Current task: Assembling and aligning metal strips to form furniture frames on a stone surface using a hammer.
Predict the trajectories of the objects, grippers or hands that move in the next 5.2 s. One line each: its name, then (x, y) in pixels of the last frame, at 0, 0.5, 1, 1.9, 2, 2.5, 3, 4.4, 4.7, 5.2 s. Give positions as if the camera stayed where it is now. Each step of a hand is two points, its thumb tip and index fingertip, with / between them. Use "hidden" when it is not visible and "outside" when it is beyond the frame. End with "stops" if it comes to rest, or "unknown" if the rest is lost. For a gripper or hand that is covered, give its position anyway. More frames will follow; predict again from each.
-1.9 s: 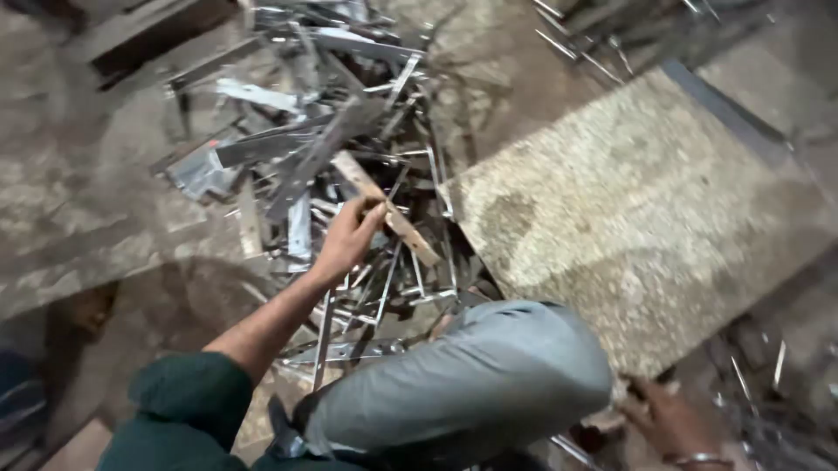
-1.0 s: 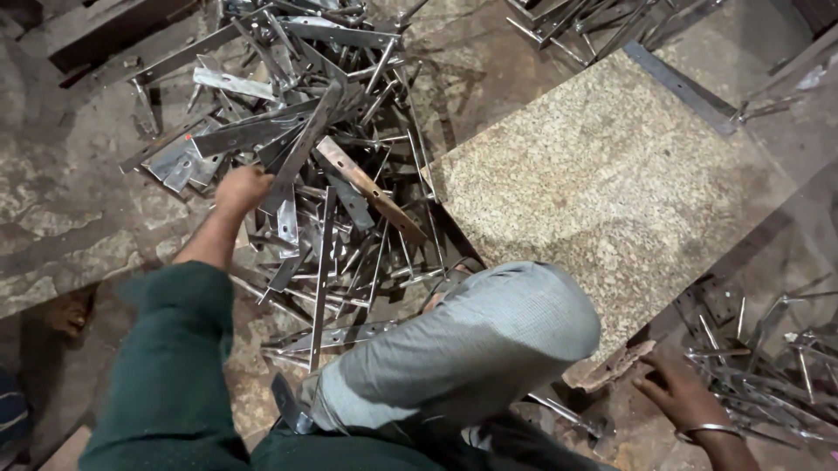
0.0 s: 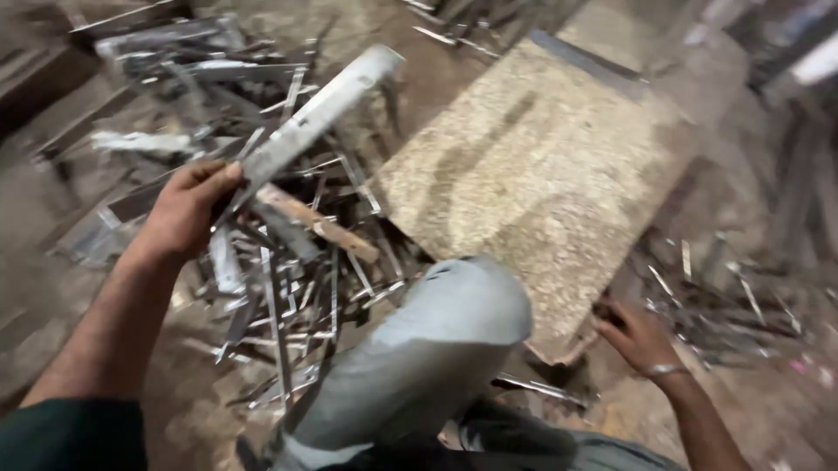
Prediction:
shiny steel bracket with two rods: (308, 124) (596, 212) (557, 227) (523, 228) (525, 227) (529, 225) (522, 239) (533, 200) stops
left hand: (230, 169)/(246, 176) (549, 153)/(542, 171) (491, 193)/(494, 204) (471, 215)/(473, 221) (473, 214)/(474, 223) (470, 218)/(469, 223) (512, 179)/(515, 180) (451, 236)/(458, 221) (448, 239)/(458, 221) (452, 236)/(456, 228)
right hand: (597, 326)/(604, 306) (656, 275)/(630, 285) (611, 277)/(595, 280) (567, 289)/(563, 292) (563, 289)/(561, 296) (567, 285)/(563, 292) (537, 319)/(546, 328) (543, 322)/(553, 293) (541, 314)/(546, 282) (543, 317)/(545, 284)

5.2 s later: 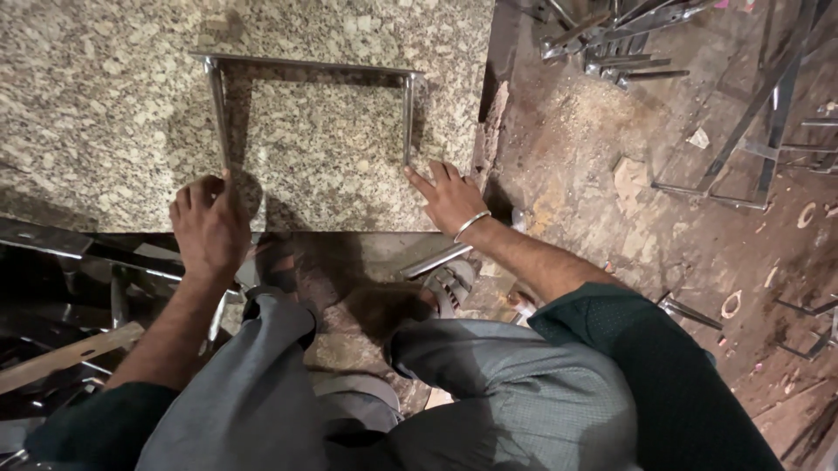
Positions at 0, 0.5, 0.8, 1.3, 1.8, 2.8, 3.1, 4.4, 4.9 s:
shiny steel bracket with two rods: (309, 64) (322, 103) (341, 188) (339, 225) (338, 225) (329, 213) (307, 200) (333, 196) (342, 202)
left hand: (235, 199)/(231, 182) (251, 203)/(234, 204) (237, 168)/(217, 181) (258, 142)/(242, 157) (239, 157)/(241, 131) (250, 147)/(222, 132) (215, 138)/(195, 90) (164, 131)/(196, 153) (140, 123)/(187, 149)
right hand: (425, 211)/(406, 169) (425, 176)/(427, 172) (446, 145)/(448, 150) (420, 148)/(426, 125) (448, 159)/(425, 133) (418, 155)/(421, 118) (415, 133)/(399, 93) (436, 95)/(439, 85) (470, 159)/(469, 65)

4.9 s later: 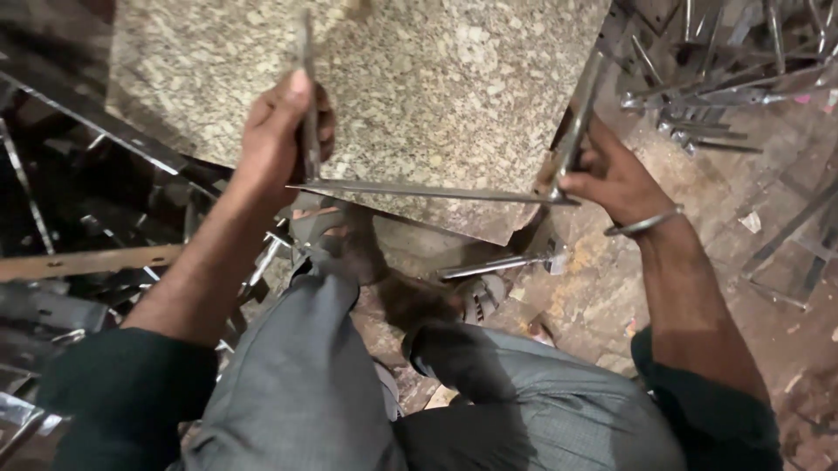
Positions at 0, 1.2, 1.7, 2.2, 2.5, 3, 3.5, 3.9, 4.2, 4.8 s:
shiny steel bracket with two rods: (432, 192) (564, 424) hidden hidden hidden hidden hidden hidden hidden hidden
rusty steel bracket with two rods: (81, 262) (81, 262) (81, 262) (81, 262) (81, 262) (73, 176) (313, 55) (460, 24) (481, 31) (444, 38)
right hand: (556, 183)/(572, 101) (609, 450)/(597, 443) (614, 374)/(609, 369) unknown

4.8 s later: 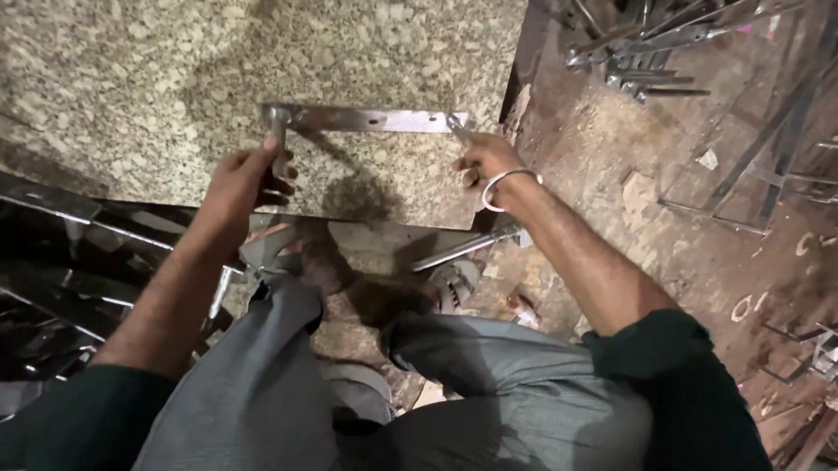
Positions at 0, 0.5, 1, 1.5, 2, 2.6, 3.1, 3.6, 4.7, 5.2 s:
rusty steel bracket with two rods: (367, 119) (362, 117) (325, 121) (291, 85) (332, 32) (326, 33) (325, 36) (323, 73) (346, 212) (350, 202)
left hand: (270, 142)/(288, 165) (262, 136)/(283, 156) (352, 196)/(352, 225) (268, 183)/(275, 186) (246, 117)/(225, 80) (258, 181)/(251, 145) (256, 170)/(252, 148) (261, 176)/(237, 186) (239, 145)/(246, 119) (252, 144)/(237, 139)
right hand: (466, 156)/(460, 139) (460, 152)/(459, 144) (402, 223)/(394, 221) (383, 201)/(378, 187) (433, 178)/(443, 130) (438, 186)/(429, 137) (429, 177)/(428, 132) (434, 148)/(440, 142) (439, 141)/(428, 108) (429, 140)/(442, 124)

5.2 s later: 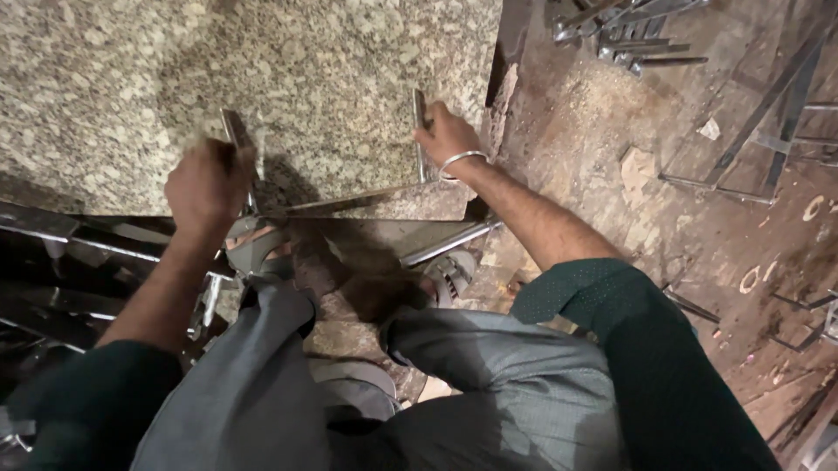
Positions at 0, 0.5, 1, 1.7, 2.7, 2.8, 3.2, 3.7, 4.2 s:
rusty steel bracket with two rods: (340, 200) (340, 167) (349, 166) (350, 168) (342, 167) (343, 168) (347, 167) stops
left hand: (235, 147)/(220, 142) (254, 170)/(244, 161) (268, 171)/(260, 150) (265, 174)/(259, 153) (255, 160)/(234, 162) (256, 165)/(241, 165) (258, 190)/(253, 167) (264, 169)/(265, 176) (248, 175)/(263, 188)
right hand: (418, 131)/(431, 115) (440, 192)/(431, 175) (436, 191)/(436, 167) (430, 187)/(437, 173) (438, 163)/(431, 172) (436, 164)/(432, 174) (432, 187)/(433, 181) (425, 182)/(433, 194) (439, 176)/(433, 190)

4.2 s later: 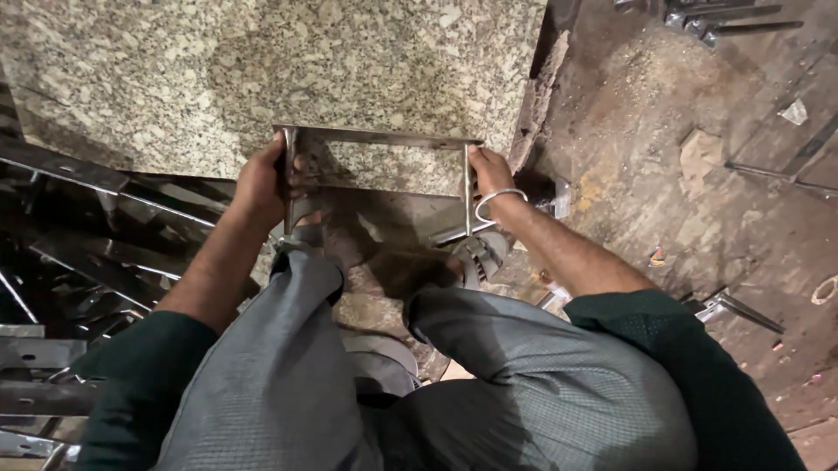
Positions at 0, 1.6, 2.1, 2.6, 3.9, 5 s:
rusty steel bracket with two rods: (378, 136) (640, 346) hidden hidden hidden hidden
dark steel bracket with two rods: hidden hidden hidden outside outside (376, 55)
right hand: (472, 146)/(464, 161) (602, 354)/(608, 355) (597, 342)/(616, 319) unknown

